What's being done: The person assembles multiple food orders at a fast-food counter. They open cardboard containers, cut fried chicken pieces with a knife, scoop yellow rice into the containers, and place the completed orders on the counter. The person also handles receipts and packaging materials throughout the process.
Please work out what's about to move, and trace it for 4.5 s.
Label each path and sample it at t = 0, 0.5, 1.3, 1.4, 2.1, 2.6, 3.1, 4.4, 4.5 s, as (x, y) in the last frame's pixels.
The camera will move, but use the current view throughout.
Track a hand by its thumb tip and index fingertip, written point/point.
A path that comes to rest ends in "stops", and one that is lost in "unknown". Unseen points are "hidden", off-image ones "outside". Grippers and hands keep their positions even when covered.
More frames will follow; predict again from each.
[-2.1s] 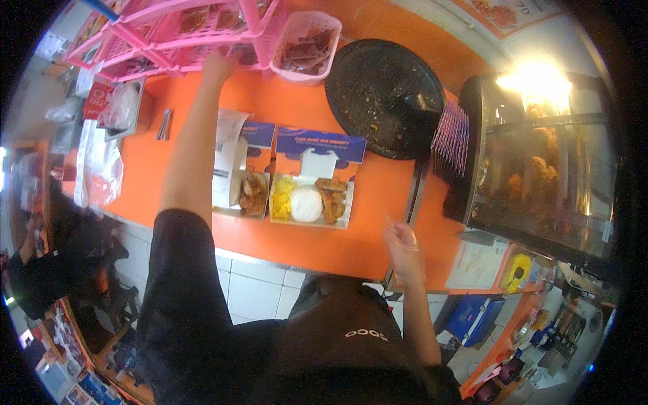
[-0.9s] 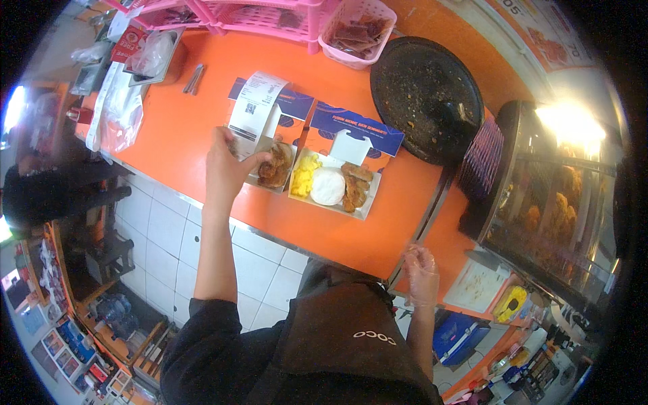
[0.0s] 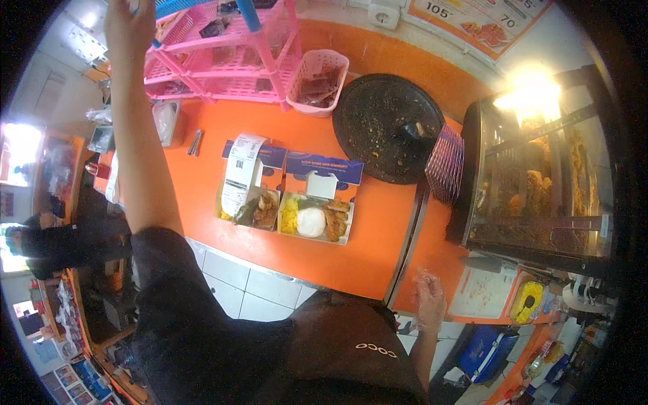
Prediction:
clear sachet of red sauce: hidden hidden outside outside outside (178, 62) (270, 196) hidden hidden
left hand: outside outside outside outside outside (201, 56)/(197, 60) (268, 209)/(270, 204) (483, 309)/(491, 304) (483, 310)/(491, 305)
right hand: (421, 280)/(422, 275) (425, 279)/(422, 276) (423, 286)/(422, 282) (422, 288)/(421, 283) (422, 286)/(422, 283) (424, 263)/(422, 257) (425, 285)/(423, 278) (533, 301)/(528, 295) (534, 301)/(529, 295)

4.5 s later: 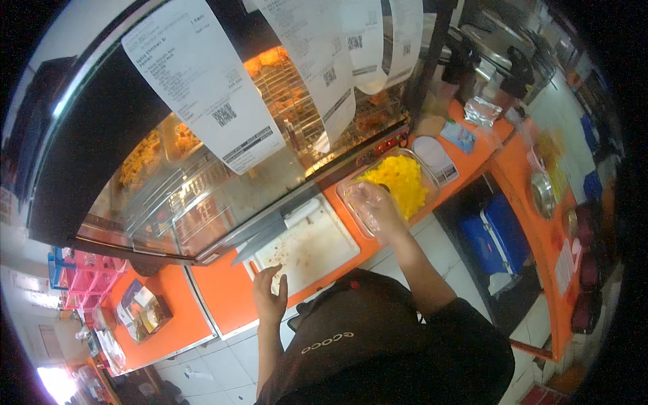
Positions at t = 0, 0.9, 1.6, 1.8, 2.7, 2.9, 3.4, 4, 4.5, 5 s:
blue and pink checkered cardboard meal box: hidden hidden hidden hidden hidden hidden hidden (156, 292) (277, 275) (293, 249)
left hand: (283, 277)/(279, 267) (182, 125)/(175, 92) unknown
right hand: (353, 194)/(350, 194) (373, 209)/(368, 205) (388, 215)/(385, 212) (385, 214)/(382, 210) (373, 263)/(370, 258) (364, 265)/(362, 258) (376, 273)/(377, 267) (348, 246)/(345, 240) (295, 281)/(304, 270) (314, 251)/(309, 251)

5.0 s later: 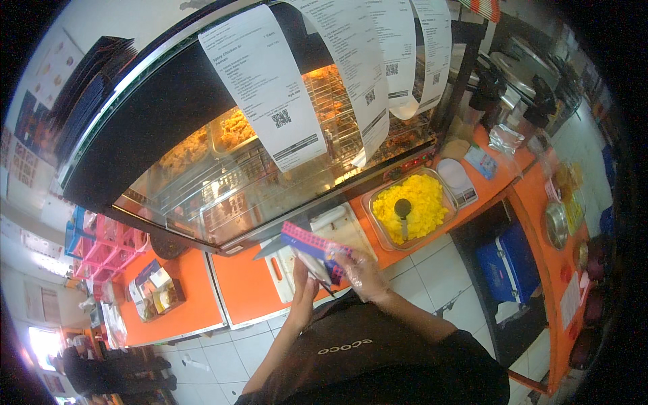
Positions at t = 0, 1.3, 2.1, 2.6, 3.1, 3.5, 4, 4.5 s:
blue and pink checkered cardboard meal box: (316, 253) (328, 285) (359, 256) (351, 272) (342, 294) (229, 281) (202, 282) (202, 282)
left hand: (312, 277)/(299, 257) (304, 293)/(291, 270) (325, 281)/(324, 265) (308, 300)/(309, 280) (298, 318)/(303, 295) (219, 311)/(220, 301) (192, 304)/(179, 297) (330, 249)/(324, 235)
right hand: (336, 257)/(331, 256) (338, 279)/(336, 259) (376, 251)/(381, 236) (391, 283)/(381, 266) (378, 285)/(359, 270) (323, 274)/(316, 258) (349, 276)/(347, 264) (424, 223)/(418, 216)

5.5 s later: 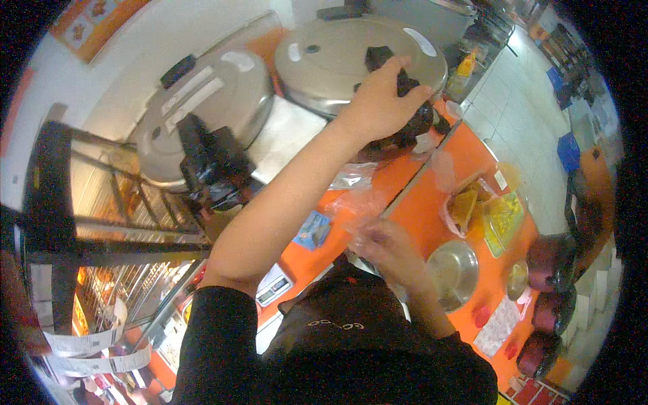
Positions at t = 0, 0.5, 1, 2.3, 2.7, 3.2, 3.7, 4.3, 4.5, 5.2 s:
blue and pink checkered cardboard meal box: (138, 368) (138, 368) (138, 368) (138, 368) (138, 368) (169, 369) (157, 360) (143, 365) (138, 372) (138, 372)
wrapped white rice ball: hidden hidden hidden (169, 382) (129, 370) (166, 373) (170, 367) (145, 374) stops
small black serving scoop: (202, 325) (202, 325) (202, 325) (202, 325) (202, 325) (202, 325) (202, 325) (202, 325) (202, 325) (208, 312)
silver rice cooker lid with black handle: (359, 63) (391, 5) (406, 18) hidden hidden hidden (117, 292) (117, 292) hidden hidden
left hand: (423, 92)/(402, 55) outside outside (198, 398)/(190, 393) (188, 396)/(187, 392) (177, 379)/(176, 374) (165, 380)/(156, 376) (157, 381)/(149, 383) (156, 373)/(149, 373) (224, 340)/(234, 341)
right hand: (354, 246)/(353, 232) (402, 81)/(389, 68) (360, 79)/(351, 69) (171, 383)/(164, 369) (135, 372)/(133, 368) (173, 375)/(171, 368) (169, 365)/(166, 362) (174, 332)/(172, 329) (207, 300)/(216, 295) (214, 309)/(212, 293)

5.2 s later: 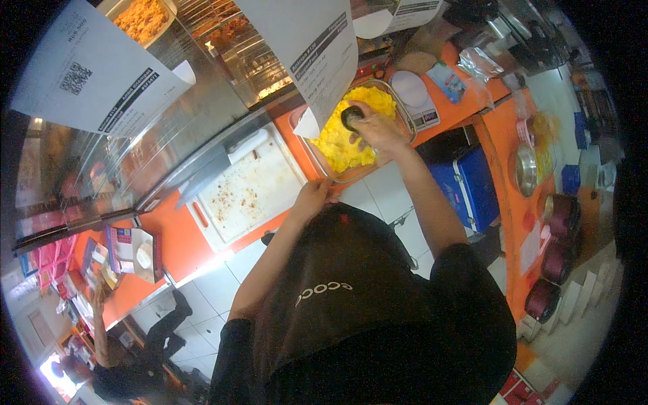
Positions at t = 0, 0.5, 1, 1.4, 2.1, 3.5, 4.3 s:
small black serving scoop: (351, 118) (324, 136) (334, 93) (331, 123) (340, 123) (356, 137) (350, 129)
right hand: (350, 123)/(347, 106) (330, 154)/(314, 135) (337, 124)/(334, 101) (329, 140)/(324, 123) (326, 129)/(328, 112) (353, 122)/(347, 118) (353, 119)/(349, 118)

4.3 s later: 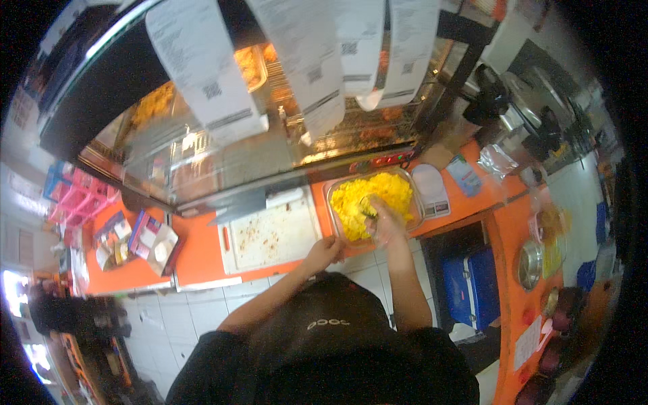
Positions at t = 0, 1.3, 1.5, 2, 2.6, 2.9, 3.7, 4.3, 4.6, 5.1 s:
small black serving scoop: (369, 206) (203, 250) (161, 248) (158, 255) (155, 250) (286, 210) (364, 195) stops
left hand: (342, 239)/(343, 249) (167, 268)/(159, 268) (168, 271)/(167, 269) (169, 270)/(168, 267) (168, 273)/(168, 271) (163, 278)/(158, 276) (240, 264)/(231, 257) (247, 270)/(240, 262) (240, 268)/(233, 259) (234, 271)/(226, 264)
right hand: (374, 198)/(371, 197) (207, 244)/(207, 236) (163, 254)/(158, 239) (171, 256)/(154, 249) (165, 256)/(154, 246) (282, 213)/(286, 199) (354, 83)/(367, 69) (377, 94)/(378, 85) (371, 90)/(377, 79) (361, 115)/(365, 102)

